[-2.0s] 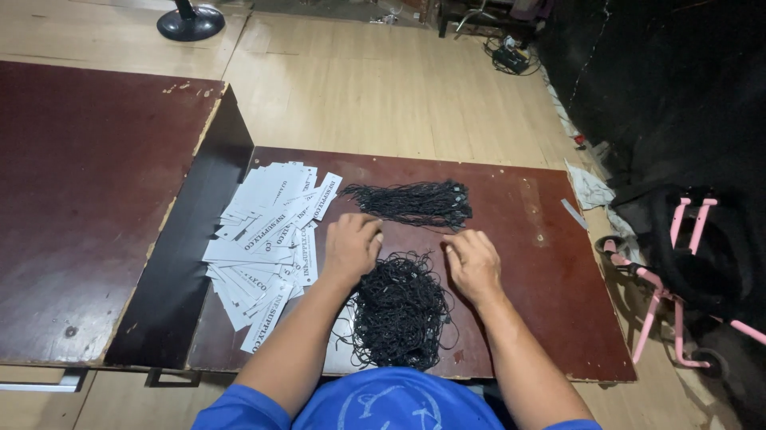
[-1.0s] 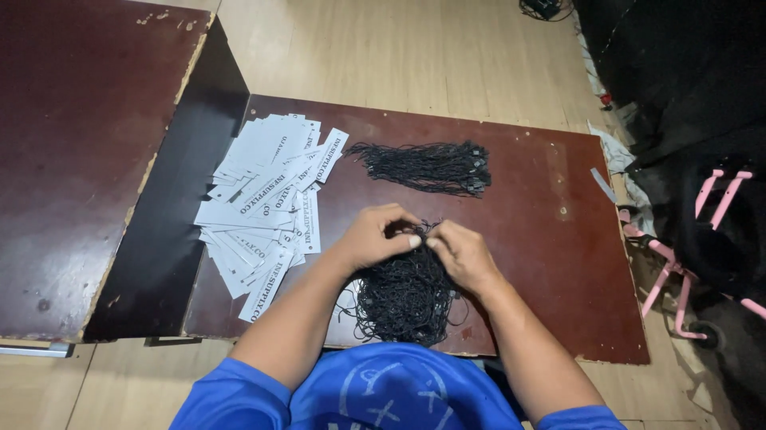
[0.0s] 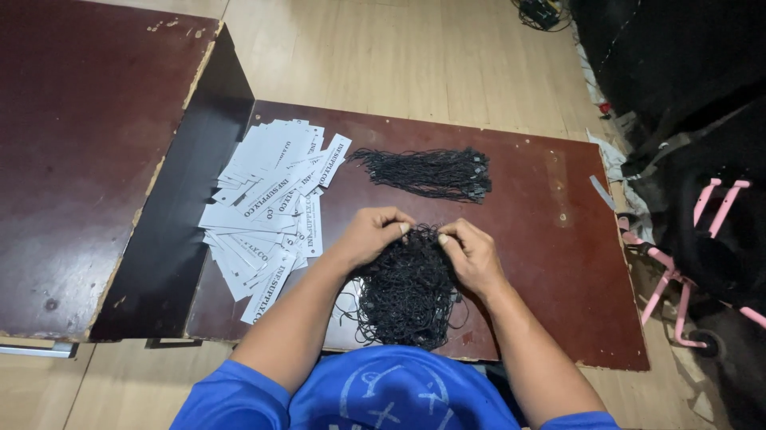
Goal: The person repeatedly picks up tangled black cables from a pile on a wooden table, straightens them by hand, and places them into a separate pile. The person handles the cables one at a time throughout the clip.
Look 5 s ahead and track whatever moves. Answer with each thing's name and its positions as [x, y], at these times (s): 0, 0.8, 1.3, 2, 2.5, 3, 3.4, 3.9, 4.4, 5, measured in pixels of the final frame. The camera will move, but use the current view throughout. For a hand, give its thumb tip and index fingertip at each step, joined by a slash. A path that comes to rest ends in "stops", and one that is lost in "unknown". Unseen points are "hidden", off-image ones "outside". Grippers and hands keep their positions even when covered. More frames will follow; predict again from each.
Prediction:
thin black cable: [426, 231] [442, 215] [424, 208] [423, 205] [425, 204] [426, 204] [427, 197] [427, 196] [426, 197] hidden
left hand: [405, 227]/[415, 224] [408, 221]/[415, 222] [375, 203]/[371, 200] [361, 203]/[362, 201] [370, 210]/[371, 199] [377, 213]/[378, 206] [383, 212]/[374, 190] [386, 211]/[375, 186] [386, 210]/[374, 180] [395, 206]/[393, 187]
right hand: [442, 236]/[439, 234] [477, 217]/[477, 214] [478, 217]/[480, 214] [489, 224]/[481, 215] [486, 225]/[477, 216] [482, 228]/[475, 223] [476, 227]/[478, 215] [469, 225]/[481, 209] [470, 224]/[481, 204] [433, 242]/[436, 241]

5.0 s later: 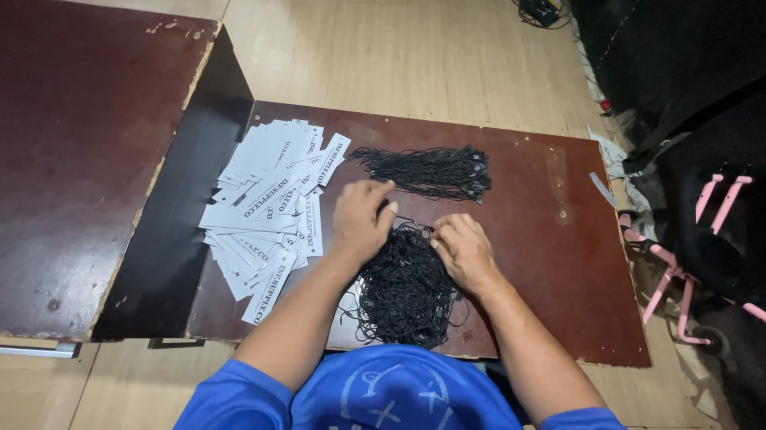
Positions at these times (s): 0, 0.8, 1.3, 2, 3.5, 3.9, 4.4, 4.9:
thin black cable: [421, 231] [433, 235] [430, 234] [443, 238] [424, 203] [426, 208] [428, 200] [428, 197]
left hand: [395, 204]/[393, 186] [435, 252]/[433, 246] [403, 216]/[403, 226] [435, 252]/[434, 255] [361, 204]/[361, 201] [373, 213]/[375, 203] [378, 214]/[376, 192] [380, 213]/[378, 187]
right hand: [432, 240]/[435, 239] [447, 232]/[439, 230] [462, 220]/[466, 221] [464, 225]/[465, 218] [489, 218]/[483, 211] [482, 225]/[477, 217] [482, 224]/[481, 212] [480, 224]/[483, 207]

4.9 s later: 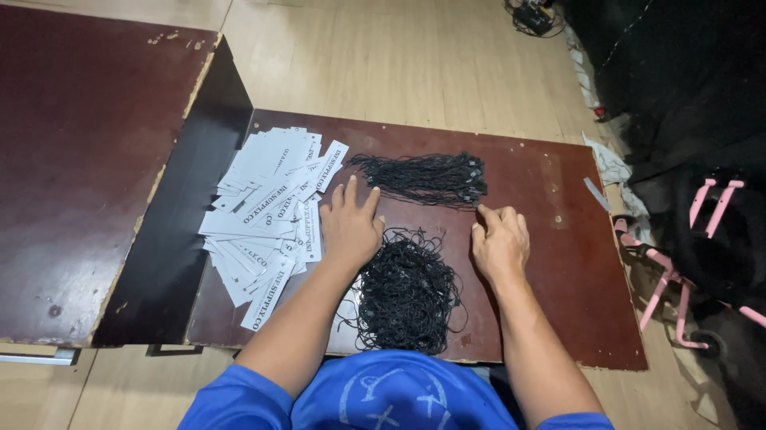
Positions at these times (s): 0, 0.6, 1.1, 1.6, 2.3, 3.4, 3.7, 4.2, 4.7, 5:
thin black cable: hidden [424, 249] [426, 247] [424, 243] [457, 233] [425, 213] [425, 214] [426, 214] [426, 205] [426, 203]
left hand: [379, 218]/[376, 192] [370, 206]/[368, 177] [381, 208]/[390, 191] [387, 210]/[397, 197] [424, 248]/[425, 251] [369, 216]/[368, 216] [375, 221]/[372, 218] [377, 223]/[374, 205] [377, 219]/[373, 198] [379, 220]/[373, 198]
right hand: [477, 228]/[480, 211] [435, 251]/[438, 250] [434, 249]/[442, 250] [434, 252]/[439, 251] [505, 213]/[500, 207] [488, 226]/[479, 219] [483, 229]/[475, 225] [485, 228]/[480, 223] [481, 228]/[480, 217] [481, 228]/[480, 215]

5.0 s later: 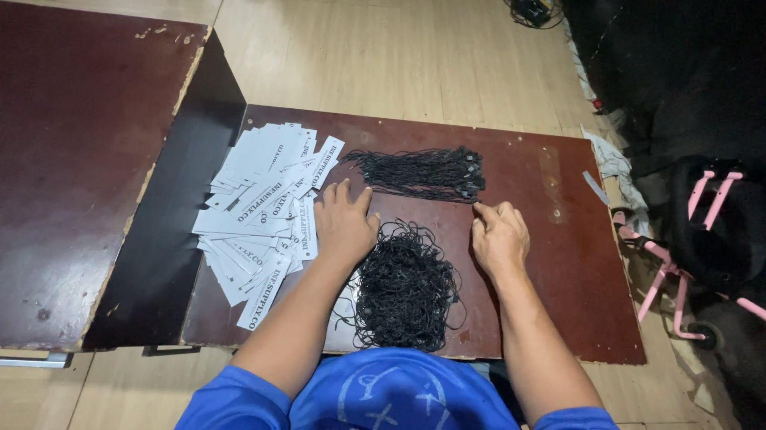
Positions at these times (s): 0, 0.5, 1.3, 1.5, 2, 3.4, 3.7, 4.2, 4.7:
thin black cable: hidden hidden [434, 249] [436, 244] [441, 244] [434, 216] [423, 215] [423, 212] [421, 206]
left hand: [375, 216]/[369, 194] [372, 212]/[363, 183] [373, 203]/[373, 184] [410, 228]/[414, 204] [437, 269]/[438, 268] [393, 220]/[391, 221] [374, 211]/[368, 209] [362, 215]/[367, 206] [366, 215]/[368, 203]
right hand: [478, 223]/[477, 210] [468, 224]/[462, 214] [441, 252]/[450, 249] [449, 237]/[448, 236] [452, 230]/[445, 222] [482, 212]/[483, 207] [474, 221]/[474, 215] [487, 222]/[479, 216] [481, 226]/[474, 218]

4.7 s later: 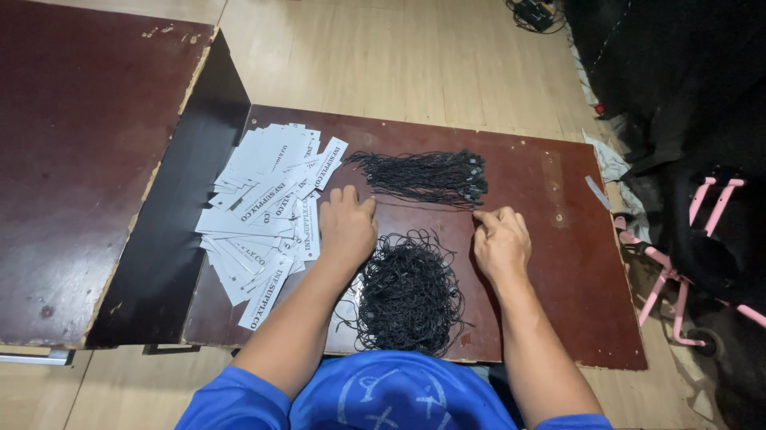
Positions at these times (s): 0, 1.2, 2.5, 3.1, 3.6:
thin black cable: hidden [442, 247] [440, 244] [449, 216] [422, 218]
left hand: [369, 216]/[372, 204] [382, 209]/[384, 191] [430, 244]/[410, 245] [410, 222]/[418, 223] [380, 211]/[370, 208]
right hand: [484, 228]/[477, 220] [447, 254]/[455, 248] [453, 240]/[452, 236] [496, 213]/[495, 205] [469, 224]/[472, 219]

